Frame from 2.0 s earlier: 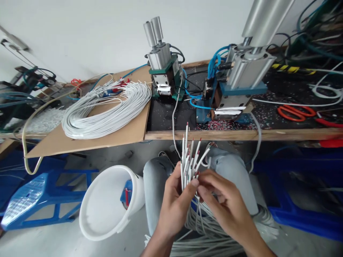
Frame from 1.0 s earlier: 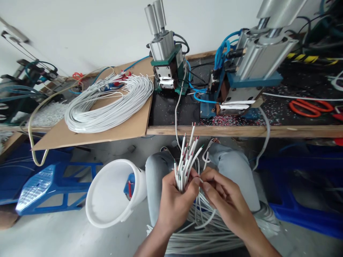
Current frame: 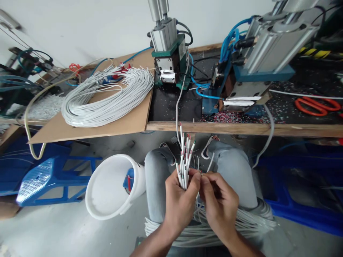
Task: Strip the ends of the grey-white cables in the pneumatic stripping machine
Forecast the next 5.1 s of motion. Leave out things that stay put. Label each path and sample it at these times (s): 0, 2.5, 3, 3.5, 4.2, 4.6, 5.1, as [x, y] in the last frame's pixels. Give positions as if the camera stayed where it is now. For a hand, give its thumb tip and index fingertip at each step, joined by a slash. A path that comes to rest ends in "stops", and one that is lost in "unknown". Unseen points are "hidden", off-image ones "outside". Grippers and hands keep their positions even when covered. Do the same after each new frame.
bundle of grey-white cables: [184, 168] hidden [187, 151] [180, 164] [196, 169] [188, 166] [188, 166]
single grey-white cable: [199, 207] [235, 140] [210, 187] [205, 205] hidden hidden hidden
single grey-white cable: hidden hidden hidden hidden [214, 160] [224, 218] [219, 225]
right hand: [200, 182]/[197, 181] [242, 114]/[239, 103] [209, 183]/[203, 177] [207, 190]/[201, 184] [214, 155]/[212, 160] [213, 181]/[211, 187] [204, 186]/[206, 196]

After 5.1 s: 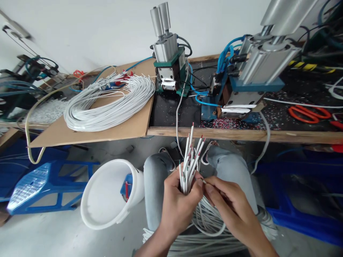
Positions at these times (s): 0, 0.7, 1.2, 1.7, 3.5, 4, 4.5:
bundle of grey-white cables: [188, 171] [185, 172] [186, 174] [187, 174] hidden hidden [184, 157]
single grey-white cable: [220, 231] [206, 234] [203, 229] [199, 216] [234, 145] [232, 148] [230, 162]
right hand: [204, 191]/[207, 202] [207, 191]/[197, 185] [202, 189]/[193, 181] [201, 187]/[193, 179] [239, 119]/[237, 109] [239, 120]/[237, 110] [228, 147]/[228, 136]

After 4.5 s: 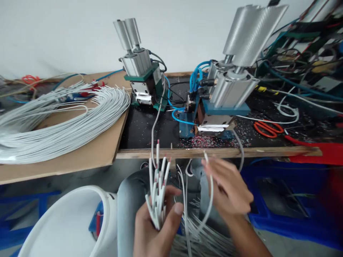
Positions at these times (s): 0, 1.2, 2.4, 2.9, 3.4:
bundle of grey-white cables: [158, 200] [154, 206] [161, 220] [177, 222] [168, 212]
single grey-white cable: hidden [185, 212] [184, 251] outside outside
left hand: [183, 198]/[180, 194] [162, 220]/[165, 227] [177, 230]/[177, 238] [182, 251]/[181, 252] [184, 233]/[181, 244]
right hand: [208, 175]/[206, 167] [204, 199]/[196, 187] [181, 250]/outside outside [189, 237]/[189, 255]

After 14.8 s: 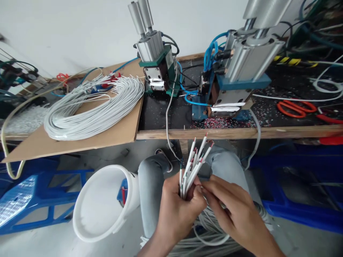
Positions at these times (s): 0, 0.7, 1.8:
single grey-white cable: [214, 242] [219, 232] [203, 226]
left hand: [199, 188]/[198, 190] [198, 194]/[198, 198] [196, 177]/[196, 186]
right hand: [209, 195]/[202, 197] [208, 197]/[202, 198] [203, 189]/[195, 189]

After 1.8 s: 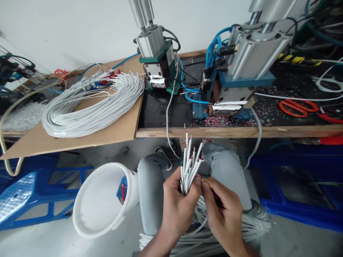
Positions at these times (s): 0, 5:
bundle of grey-white cables: [188, 173] [168, 166]
single grey-white cable: [203, 224] [219, 230]
left hand: [196, 176]/[196, 185] [177, 163]/[181, 172]
right hand: [203, 188]/[195, 188] [214, 220]/[205, 209]

